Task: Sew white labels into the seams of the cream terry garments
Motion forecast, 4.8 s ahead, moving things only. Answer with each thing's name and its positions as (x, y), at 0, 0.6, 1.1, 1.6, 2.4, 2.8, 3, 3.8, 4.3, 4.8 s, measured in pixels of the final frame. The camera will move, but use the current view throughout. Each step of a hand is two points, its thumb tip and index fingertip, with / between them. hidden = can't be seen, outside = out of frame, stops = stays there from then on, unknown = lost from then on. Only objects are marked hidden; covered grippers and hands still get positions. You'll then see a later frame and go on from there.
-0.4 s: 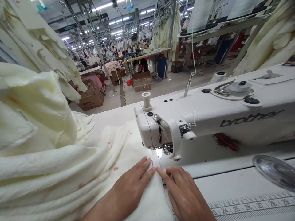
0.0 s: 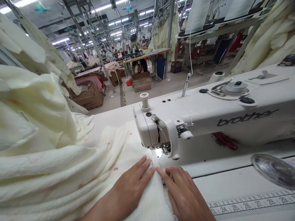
cream terry garment with pink print: (69, 168) (69, 167) (70, 165) (71, 166) (72, 162) (65, 165) (55, 169) (61, 167) (66, 166) (69, 167)
small white label: (154, 163) (153, 157) (152, 155) (151, 155) (150, 152) (149, 150) (146, 150) (148, 156) (148, 153) (149, 152)
left hand: (141, 180)/(156, 168) (141, 179)/(155, 168) (141, 175)/(154, 165) (142, 170)/(153, 160) (143, 162)/(152, 156) (140, 161)/(151, 152) (136, 158)/(140, 144) (144, 152)/(147, 145) (144, 154)/(147, 152) (142, 174)/(154, 158)
right hand: (173, 181)/(158, 169) (177, 165)/(162, 159) (172, 160)/(159, 154) (175, 170)/(156, 157) (176, 169)/(157, 157) (178, 179)/(161, 165) (160, 191)/(152, 173) (158, 181)/(152, 167) (160, 176)/(153, 164) (160, 176)/(154, 163)

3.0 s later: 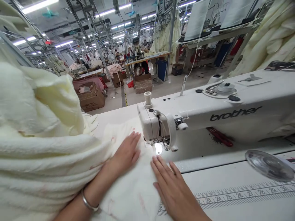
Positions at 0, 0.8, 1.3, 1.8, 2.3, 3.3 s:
cream terry garment with pink print: (67, 158) (72, 158) (76, 157) (79, 158) stops
small white label: (147, 146) (150, 152) (150, 149) (151, 148) stops
left hand: (138, 154)/(142, 141) (146, 148)/(149, 142) (146, 150)/(149, 148) (144, 168)/(155, 154) (143, 167)/(155, 152) (144, 159)/(152, 149)
right hand: (161, 182)/(154, 166) (159, 173)/(153, 161) (161, 169)/(155, 159) (161, 169)/(156, 158) (161, 168)/(154, 155) (162, 165)/(155, 155)

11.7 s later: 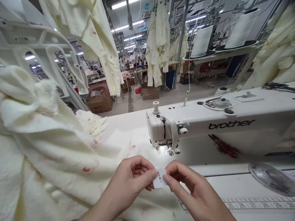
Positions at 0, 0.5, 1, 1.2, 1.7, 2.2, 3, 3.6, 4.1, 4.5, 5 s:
cream terry garment with pink print: (69, 166) (85, 169) (94, 171) (98, 169) (101, 170) (99, 170) (97, 169) stops
small white label: (160, 178) (150, 161) (159, 171) (164, 175) (164, 176) (165, 176) (163, 175) (164, 175) (164, 174) (157, 162) (157, 162)
left hand: (163, 170)/(156, 176) (152, 155)/(152, 158) (157, 159)/(157, 162) (164, 164)/(162, 167) (162, 164)/(161, 167) (162, 165)/(161, 167) (161, 187)/(167, 171) (161, 187)/(169, 172) (161, 186)/(171, 172) (154, 173)/(162, 160) (153, 171)/(160, 158)
right hand: (166, 173)/(168, 186) (174, 191)/(167, 179) (174, 183)/(172, 183) (174, 187)/(170, 172) (174, 187)/(169, 170) (175, 186)/(170, 171) (174, 185)/(170, 171) (175, 185)/(171, 171) (181, 177)/(173, 167) unknown

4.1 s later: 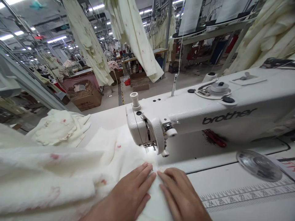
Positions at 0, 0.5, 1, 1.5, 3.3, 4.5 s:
cream terry garment with pink print: (75, 182) (78, 180) (78, 179) (77, 177) (39, 191) (74, 180)
small white label: (154, 168) (147, 156) (147, 156) (148, 153) (136, 157) (148, 153)
left hand: (148, 194)/(158, 175) (141, 179)/(149, 162) (140, 175)/(146, 159) (139, 172)/(146, 158) unknown

